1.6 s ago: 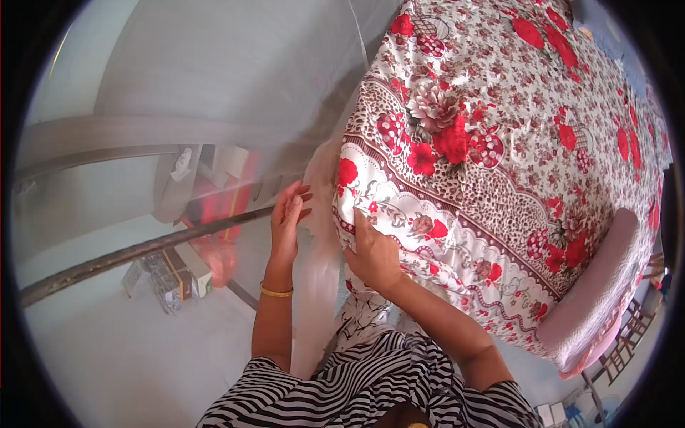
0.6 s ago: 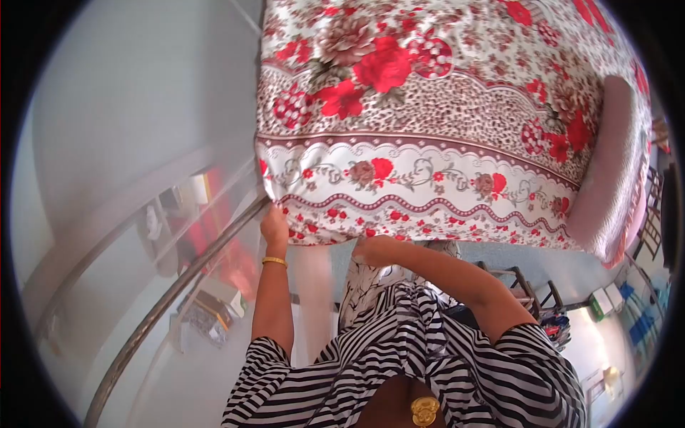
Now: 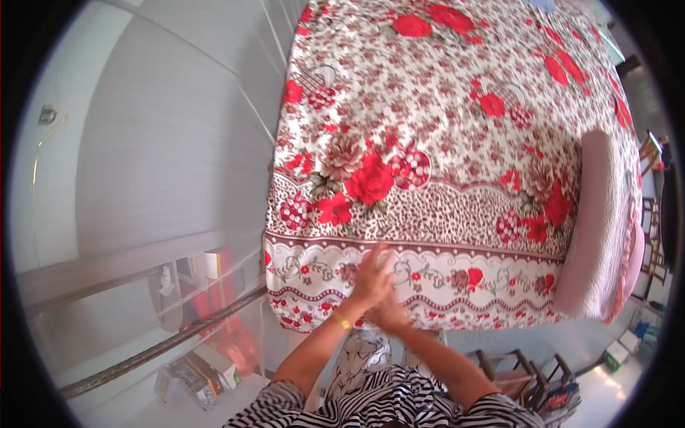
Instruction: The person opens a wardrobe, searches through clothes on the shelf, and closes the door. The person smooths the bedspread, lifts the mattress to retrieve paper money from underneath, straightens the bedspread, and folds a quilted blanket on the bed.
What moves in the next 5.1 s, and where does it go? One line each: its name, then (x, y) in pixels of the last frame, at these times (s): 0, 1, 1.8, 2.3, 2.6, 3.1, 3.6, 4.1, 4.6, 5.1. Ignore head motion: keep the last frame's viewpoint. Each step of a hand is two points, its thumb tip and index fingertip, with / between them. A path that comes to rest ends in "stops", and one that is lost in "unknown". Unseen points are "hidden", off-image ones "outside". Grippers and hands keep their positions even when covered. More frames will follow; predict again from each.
red and white floral bedspread: (460, 102) (450, 39) (407, 36) (390, 24) (416, 38) (390, 22) (404, 32) (386, 33) (399, 30) (404, 46)
left hand: (390, 276)/(389, 253) (358, 118)/(346, 99) (359, 116)/(346, 105) (360, 117)/(346, 104) (360, 117)/(346, 105) (360, 119)/(346, 105) (359, 115)/(345, 102) stops
right hand: (376, 311)/(376, 293) (443, 154)/(464, 138) (322, 5)/outside outside (368, 3)/outside (312, 51)/(309, 43) (300, 34)/(306, 31) (326, 18)/(314, 17) (317, 21)/(314, 18) (317, 37)/(325, 23)

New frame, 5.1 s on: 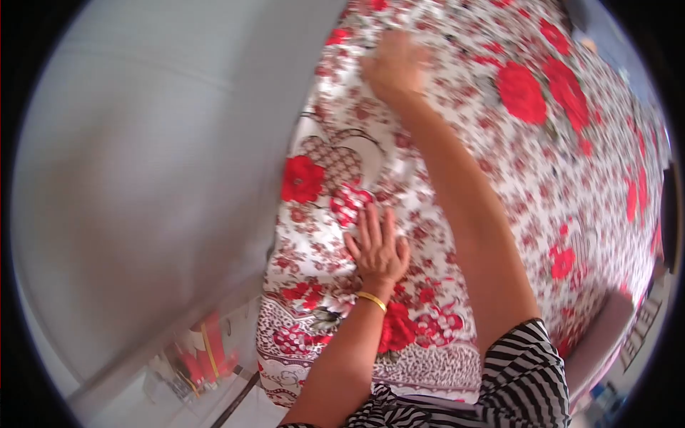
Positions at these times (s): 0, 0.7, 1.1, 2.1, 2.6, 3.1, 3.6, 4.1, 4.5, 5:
red and white floral bedspread: (508, 139) (514, 293) (520, 324) (510, 299) (600, 303) (575, 172) stops
pink quilted blanket with ruffles: (597, 342) (597, 342) (597, 342) (597, 342) (597, 342) (597, 342) (597, 342) (572, 346) (566, 334) (564, 339)
left hand: (399, 239)/(385, 209) (401, 229)/(388, 204) (392, 366)/(399, 354) (323, 414)/(322, 405) (371, 409)/(378, 399) (445, 417)/(448, 407) (533, 423)/(530, 397) (559, 406)/(556, 382) (564, 397)/(556, 372) (573, 396)/(568, 382)
right hand: (361, 59)/(382, 34) (410, 364)/(423, 346) (390, 423)/(390, 418) outside/(388, 422) outside/(407, 427) outside outside (578, 398)/(590, 394) (578, 384)/(588, 372) (581, 382)/(586, 373)

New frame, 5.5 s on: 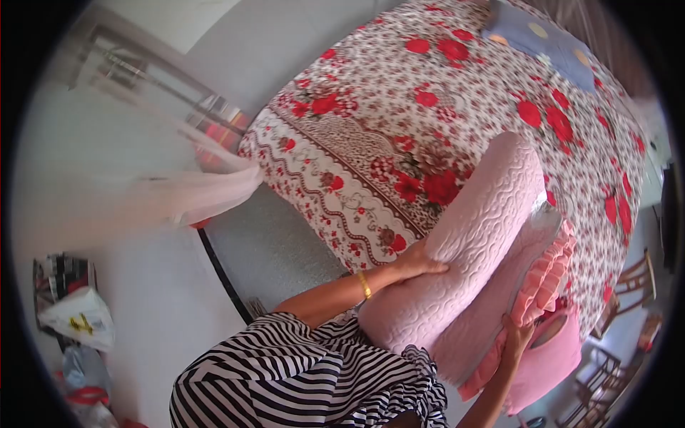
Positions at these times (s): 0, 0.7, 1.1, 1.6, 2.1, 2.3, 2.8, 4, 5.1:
pink quilted blanket with ruffles: (482, 262) (359, 159) (349, 131) (342, 142) (348, 152) (343, 151) (340, 163) (307, 153) (326, 148)
left hand: (445, 268)/(445, 237) (304, 151)/(299, 132) (295, 129)/(307, 111) (297, 131)/(295, 118) (313, 146)/(299, 132) (299, 148)/(283, 160) (287, 152)/(299, 150) (266, 127)/(287, 125) (311, 107)/(304, 96)
right hand: (508, 317)/(518, 304) (369, 181)/(382, 171) (312, 164)/(320, 168) (342, 69)/(347, 54) (367, 121)/(370, 103) (377, 79)/(384, 76) (374, 107)/(388, 119) (377, 129)/(364, 142) (346, 124)/(360, 111)

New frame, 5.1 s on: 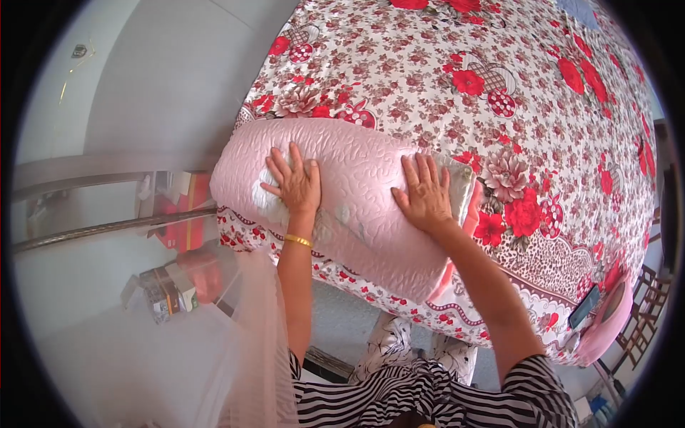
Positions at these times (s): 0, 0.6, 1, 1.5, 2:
pink quilted blanket with ruffles: (348, 198) (344, 205) (341, 217) (386, 228) (375, 210)
left hand: (308, 156)/(286, 140) (288, 223)/(300, 214) (277, 236)/(288, 219) (363, 230)/(336, 204) (393, 211)/(374, 184)
right hand: (398, 181)/(411, 147) (442, 157)/(432, 171) (424, 188)/(408, 189) (459, 212)/(423, 216) (436, 246)/(429, 245)

